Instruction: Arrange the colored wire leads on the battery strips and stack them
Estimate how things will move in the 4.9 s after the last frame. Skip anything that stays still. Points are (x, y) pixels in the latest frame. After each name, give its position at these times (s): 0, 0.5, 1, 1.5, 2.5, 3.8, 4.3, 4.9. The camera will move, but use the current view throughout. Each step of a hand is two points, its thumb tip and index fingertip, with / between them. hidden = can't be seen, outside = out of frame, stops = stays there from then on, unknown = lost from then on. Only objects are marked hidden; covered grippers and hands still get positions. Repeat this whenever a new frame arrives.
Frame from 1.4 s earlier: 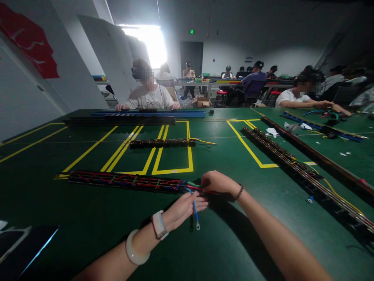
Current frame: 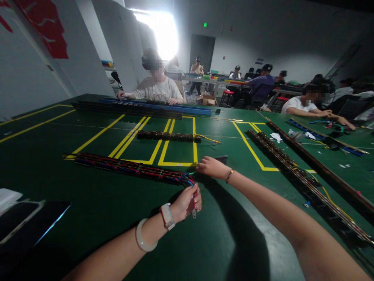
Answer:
small black plastic end box on a green wire: (219, 162) (223, 169) (223, 169) (223, 169) (223, 169) (219, 170) (228, 186) (226, 196)
left hand: (198, 183)/(198, 192) (197, 182)/(201, 190) (199, 188)/(201, 190) (202, 187)/(203, 189) (195, 189)/(194, 193) (201, 188)/(196, 192) (203, 185)/(204, 186) (204, 186)/(205, 185)
right hand: (201, 169)/(199, 171) (206, 183)/(199, 178) (198, 171)/(198, 176) (177, 166)/(181, 167) (207, 178)/(201, 172) (210, 173)/(206, 165) (208, 186)/(206, 178) (212, 190)/(205, 182)

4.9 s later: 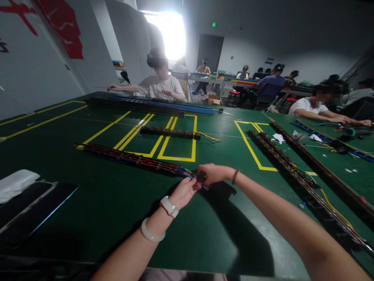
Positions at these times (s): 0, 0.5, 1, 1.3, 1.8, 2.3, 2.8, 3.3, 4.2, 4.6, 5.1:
small black plastic end box on a green wire: (219, 190) (219, 187) (217, 161) (206, 150) (218, 164) stops
left hand: (198, 180)/(199, 179) (196, 180)/(198, 180) (195, 179)/(196, 183) (194, 179)/(194, 185) (195, 179)/(194, 184) (194, 176)/(193, 183) (194, 177)/(195, 183) (195, 178)/(196, 182) (189, 180)/(188, 186) (193, 177)/(191, 183) (193, 179)/(189, 183)
right hand: (205, 184)/(200, 176) (203, 180)/(199, 177) (197, 167)/(196, 168) (192, 165)/(192, 166) (200, 172)/(196, 169) (198, 186)/(190, 185) (181, 156)/(184, 158) (179, 159)/(182, 159) (199, 179)/(195, 174) (195, 168)/(193, 158) (199, 156)/(197, 146)

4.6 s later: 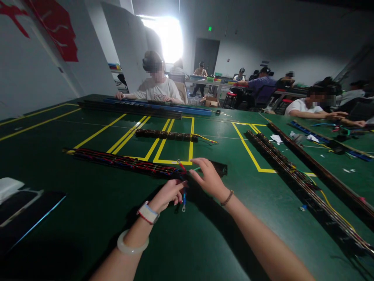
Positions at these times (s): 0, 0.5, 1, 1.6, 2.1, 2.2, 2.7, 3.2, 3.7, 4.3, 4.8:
small black plastic end box on a green wire: (218, 169) (218, 169) (215, 174) (218, 196) (213, 168) (215, 163) (208, 155) (217, 168) stops
right hand: (192, 172)/(189, 162) (196, 159)/(193, 149) (201, 186)/(196, 172) (198, 197)/(196, 183) (197, 171)/(194, 173) (196, 169)/(195, 171) (194, 168)/(193, 169) (199, 192)/(190, 187) (192, 155)/(192, 163) (181, 159)/(180, 160) (204, 176)/(200, 172)

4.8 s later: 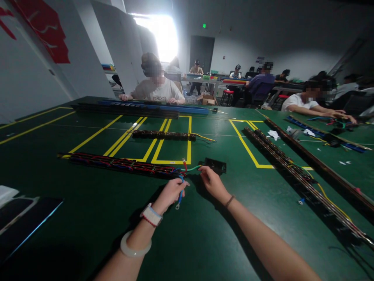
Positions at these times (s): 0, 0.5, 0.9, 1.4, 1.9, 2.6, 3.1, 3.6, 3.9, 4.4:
small black plastic end box on a green wire: (215, 166) (215, 166) (215, 166) (211, 170) (218, 187) (214, 184) (209, 156) (215, 165) stops
right hand: (203, 175)/(199, 171) (201, 171)/(200, 166) (185, 161)/(183, 161) (201, 183)/(196, 167) (199, 184)/(199, 176) (197, 176)/(199, 175) (194, 163)/(191, 164) (198, 170)/(196, 167) (197, 188)/(191, 180) (171, 161)/(177, 167)

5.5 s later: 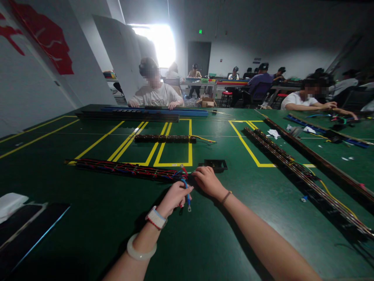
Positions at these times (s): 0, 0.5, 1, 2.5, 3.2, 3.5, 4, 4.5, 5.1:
small black plastic end box on a green wire: (216, 165) (216, 165) (216, 165) (221, 187) (218, 200) (218, 194) (215, 171) (198, 153) (216, 170)
right hand: (196, 179)/(192, 175) (197, 178)/(193, 175) (195, 179)/(192, 176) (200, 185)/(199, 178) (195, 187)/(198, 186) (198, 183)/(197, 183) (198, 172)/(197, 173) (192, 169)/(193, 170) (202, 193)/(194, 189)

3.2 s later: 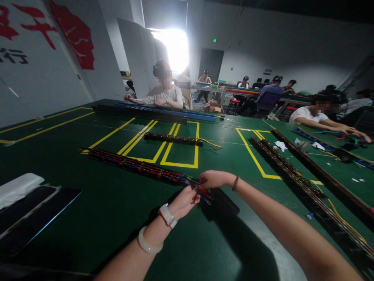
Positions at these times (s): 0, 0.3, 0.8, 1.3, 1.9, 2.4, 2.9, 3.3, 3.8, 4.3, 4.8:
small black plastic end box on a green wire: (224, 204) (225, 198) (223, 175) (208, 156) (227, 173) stops
left hand: (201, 190)/(199, 190) (200, 189)/(200, 188) (197, 185)/(200, 190) (201, 189)/(200, 195) (200, 186)/(200, 189) (200, 187)/(201, 188) (200, 186)/(200, 186) (200, 186)/(199, 189) (195, 187)/(196, 192) (195, 182)/(195, 188) (199, 188)/(195, 189)
right hand: (201, 189)/(203, 189) (203, 185)/(202, 185) (203, 175)/(202, 176) (198, 171)/(198, 172) (207, 196)/(199, 191) (193, 168)/(195, 171) (186, 169)/(189, 171) (200, 183)/(197, 179) (200, 185)/(196, 183) (202, 172)/(201, 168) (203, 164)/(202, 158)

